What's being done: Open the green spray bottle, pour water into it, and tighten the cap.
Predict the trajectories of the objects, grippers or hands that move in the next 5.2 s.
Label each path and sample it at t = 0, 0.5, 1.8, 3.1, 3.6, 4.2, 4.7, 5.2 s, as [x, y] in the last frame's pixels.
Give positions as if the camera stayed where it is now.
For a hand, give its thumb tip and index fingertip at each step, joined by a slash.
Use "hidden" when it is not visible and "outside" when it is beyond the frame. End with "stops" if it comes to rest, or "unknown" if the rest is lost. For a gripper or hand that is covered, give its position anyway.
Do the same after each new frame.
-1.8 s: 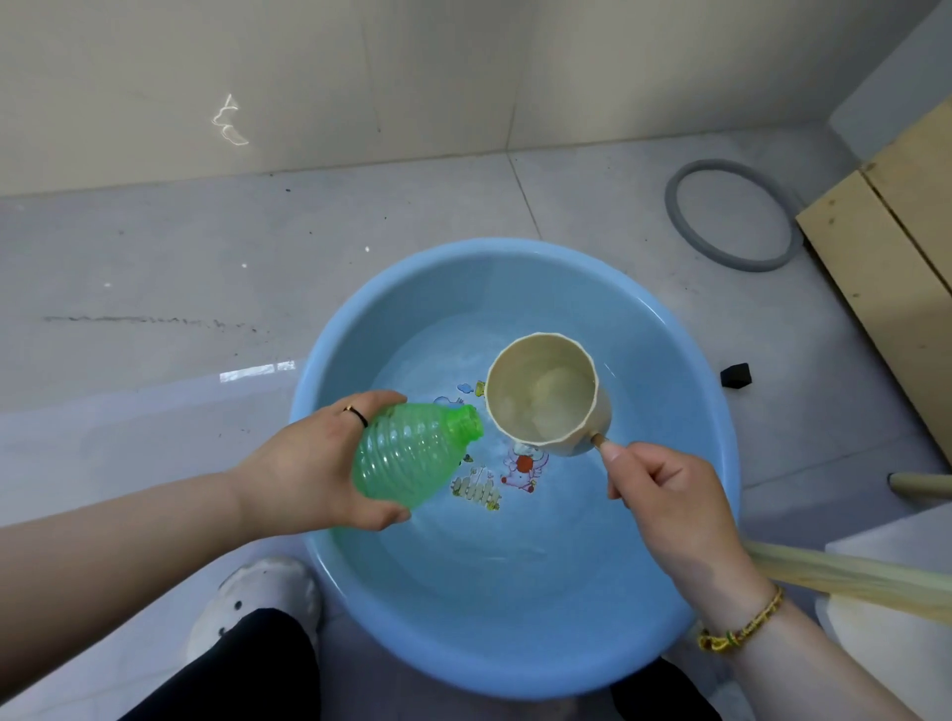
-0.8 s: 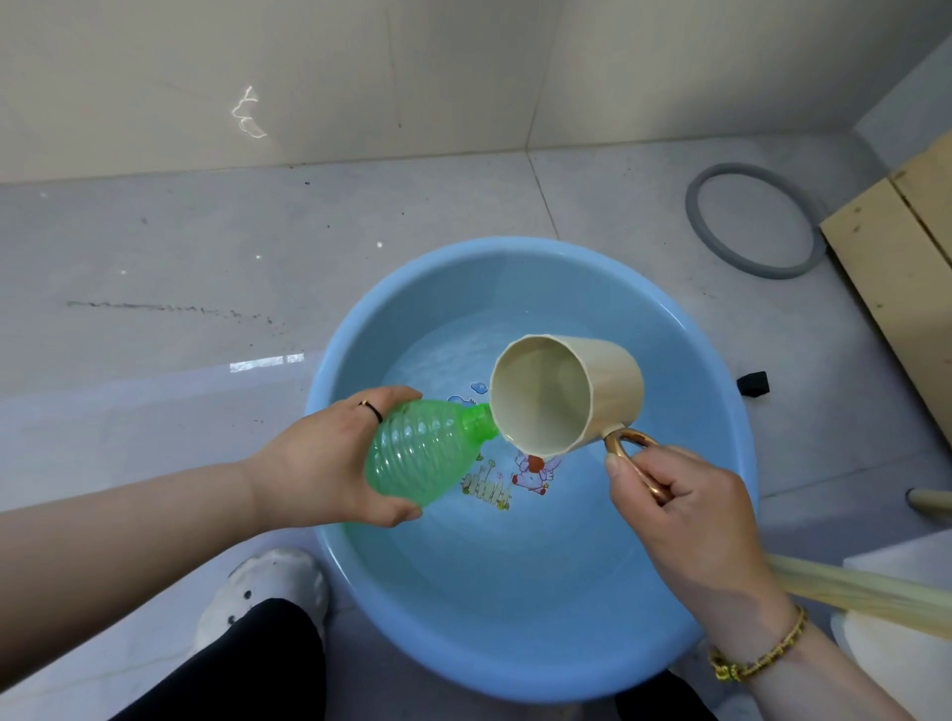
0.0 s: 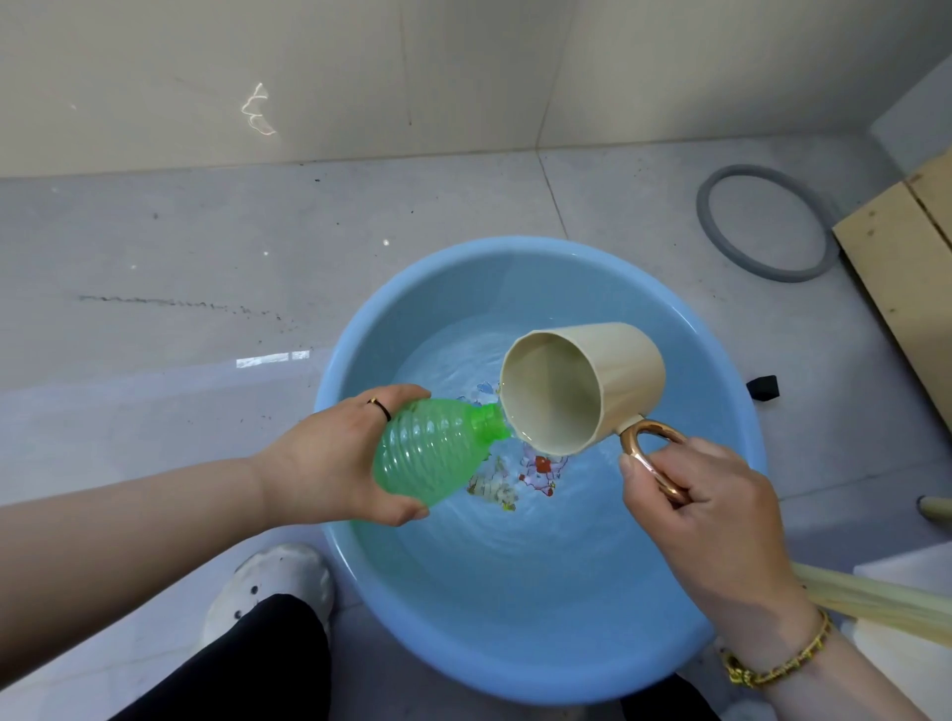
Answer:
cream mug with copper ring handle: [582, 387] [583, 379] [582, 356] [623, 431] [576, 452] [579, 399] [565, 395] [572, 395]
right hand: [628, 448]/[674, 507] [630, 443]/[668, 506] [625, 427]/[656, 485] [619, 480]/[638, 501] [577, 492]/[611, 518] [620, 440]/[635, 495] [621, 461]/[642, 503] [626, 455]/[661, 502]

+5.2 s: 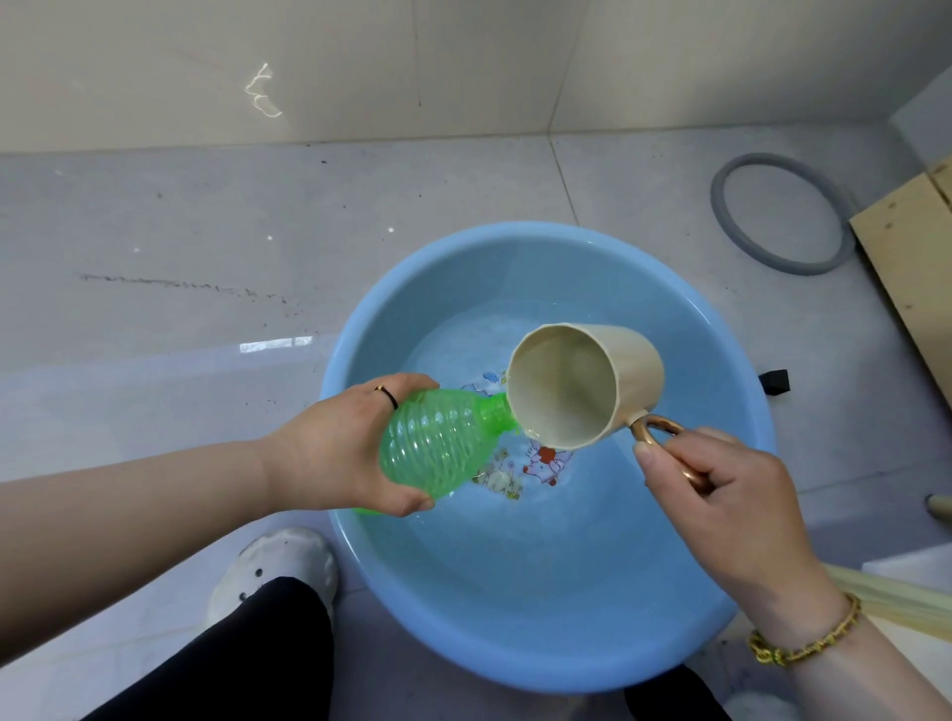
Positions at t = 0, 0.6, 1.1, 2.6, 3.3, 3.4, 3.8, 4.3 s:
cream mug with copper ring handle: [585, 384] [593, 370] [595, 362] [592, 351] [592, 346] [594, 343] [583, 344] [609, 376]
right hand: [639, 445]/[672, 494] [646, 430]/[680, 487] [647, 422]/[676, 483] [640, 416]/[668, 475] [633, 424]/[664, 474] [634, 423]/[666, 474] [619, 425]/[648, 474] [624, 432]/[653, 477]

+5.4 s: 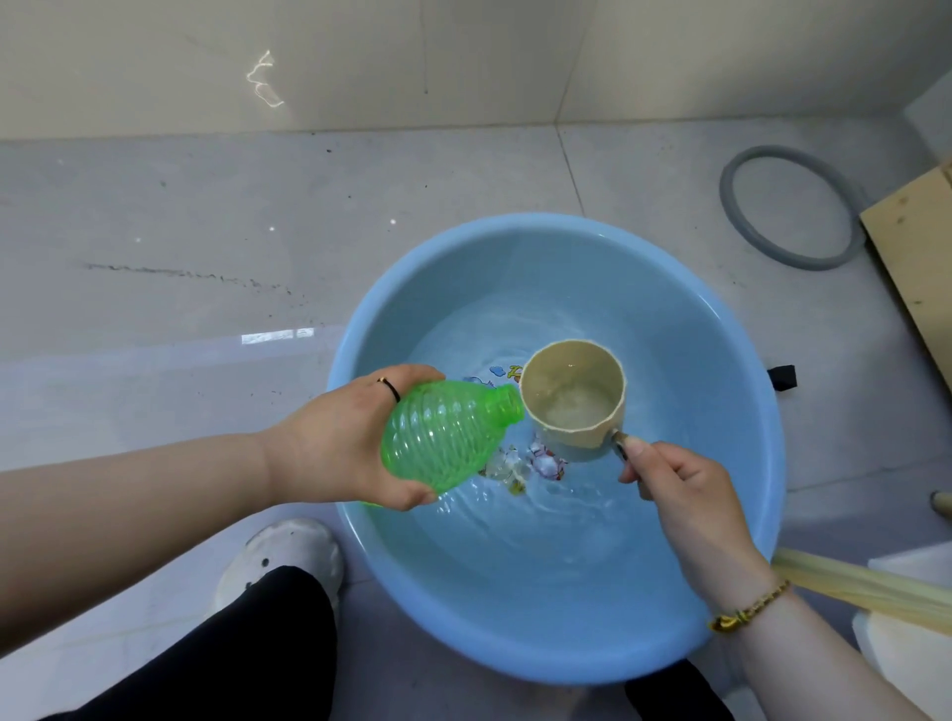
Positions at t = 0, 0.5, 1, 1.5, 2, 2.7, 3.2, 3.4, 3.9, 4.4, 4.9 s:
cream mug with copper ring handle: [574, 398] [590, 358] [590, 364] [595, 359] [596, 349] [588, 335] [595, 323] [595, 325] [590, 322] [587, 321] [578, 318]
left hand: [436, 501]/[454, 368] [433, 501]/[455, 378] [432, 503]/[450, 377] [430, 503]/[452, 384] [426, 504]/[448, 383] [420, 506]/[443, 386] [419, 505]/[442, 390] stops
right hand: [607, 431]/[623, 491] [648, 434]/[650, 482] [646, 421]/[666, 483] [659, 426]/[681, 484] [660, 413]/[674, 482] [647, 406]/[667, 469] [651, 407]/[668, 465] [647, 408]/[664, 465] [632, 410]/[659, 463] [625, 412]/[657, 466] [620, 411]/[650, 464]

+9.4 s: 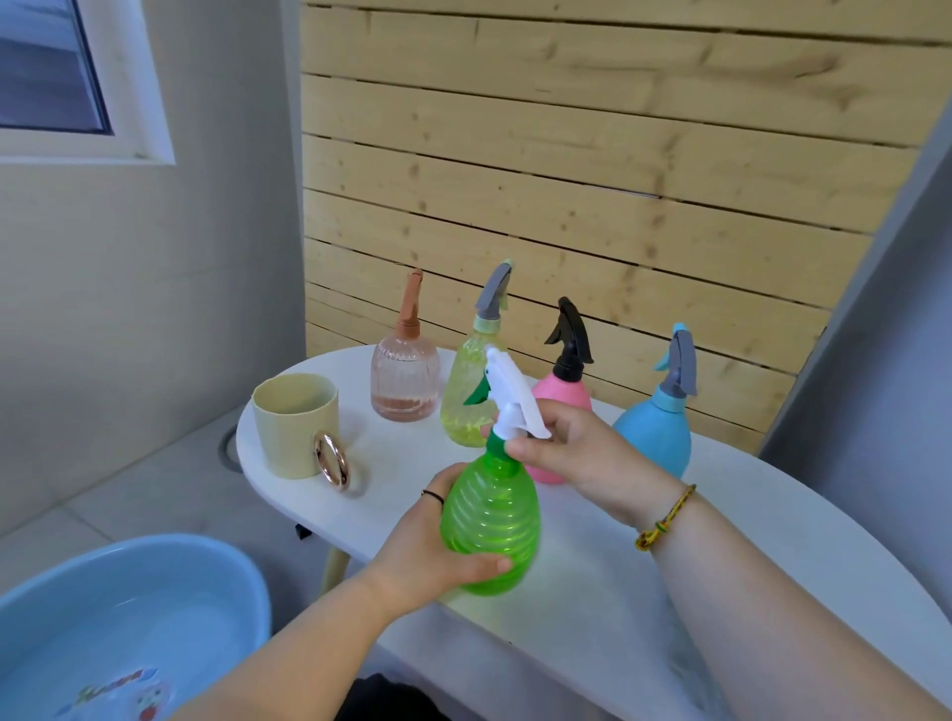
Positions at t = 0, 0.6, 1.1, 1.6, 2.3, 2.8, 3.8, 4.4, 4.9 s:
green ribbed spray bottle: [491, 520] [494, 524] [492, 526] [489, 523] [489, 521] [485, 520] [491, 521] [493, 525] [599, 471]
white and green spray head: [509, 398] [512, 410] [522, 416] [519, 418] [517, 413] [510, 412] [511, 406] [515, 413] [666, 355]
left hand: [515, 576]/[489, 477] [518, 575]/[493, 479] [516, 573]/[492, 478] [519, 573]/[488, 479] [514, 572]/[489, 476] [512, 574]/[485, 477] [507, 568]/[487, 475] [513, 576]/[488, 468] [538, 571]/[512, 485]
right hand: [502, 448]/[488, 425] [472, 455]/[491, 424] [469, 464]/[505, 434] [465, 460]/[511, 439] [478, 448]/[496, 436] [470, 456]/[506, 442] [454, 438]/[467, 453] [467, 445]/[472, 458] [598, 387]/[601, 392]

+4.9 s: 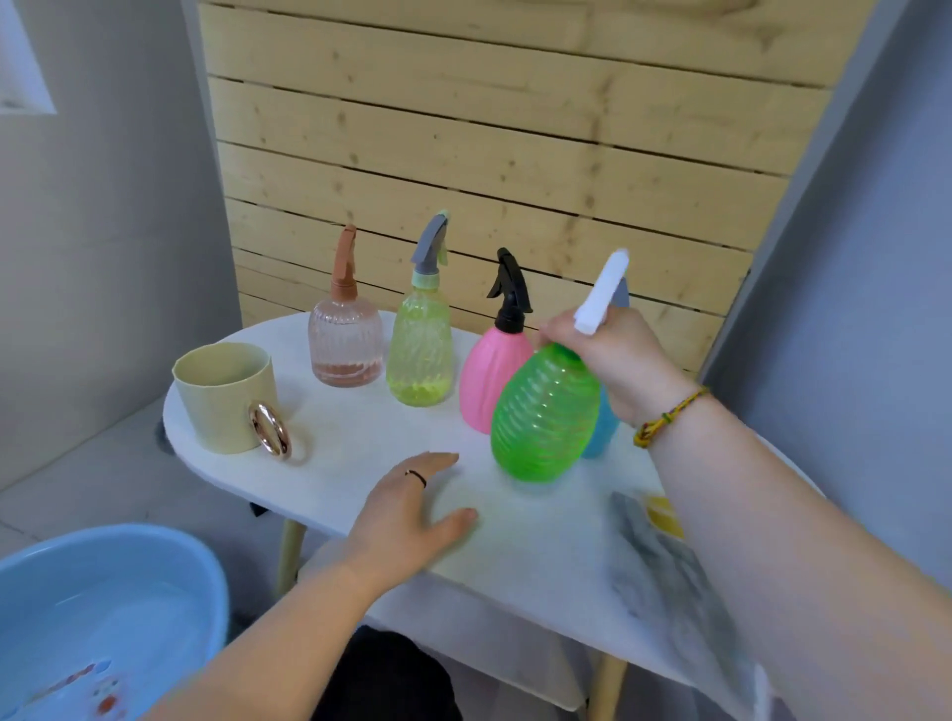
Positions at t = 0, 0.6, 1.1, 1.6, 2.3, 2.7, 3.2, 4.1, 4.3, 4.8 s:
green ribbed spray bottle: [544, 416] [681, 432] [669, 435] stops
cream mug with copper ring handle: [228, 395] [228, 395] [228, 395] [228, 395] [235, 387] [140, 361] [18, 381] [104, 352] [125, 361] [232, 387]
white and green spray head: [601, 296] [727, 339] [719, 348] stops
gray and yellow cloth: [677, 587] [677, 587] [677, 587] [662, 585] [494, 481] [338, 439] [205, 414] [224, 421] [239, 422] [342, 446]
left hand: [486, 513]/[461, 437] [489, 527]/[476, 513] [503, 516]/[490, 449] [274, 466]/[266, 430] [267, 411]/[221, 362] [173, 387]/[122, 334] [76, 411]/[18, 350] [153, 369]/[83, 327] [165, 372]/[102, 333] [268, 406]/[213, 363]
right hand: [537, 332]/[540, 338] [675, 366]/[683, 366] [697, 408]/[733, 396] [586, 518]/[582, 476] [466, 484]/[502, 446] [303, 438]/[330, 404] [156, 437]/[176, 391] [177, 428]/[201, 394] [199, 437]/[224, 397] [347, 468]/[381, 420]

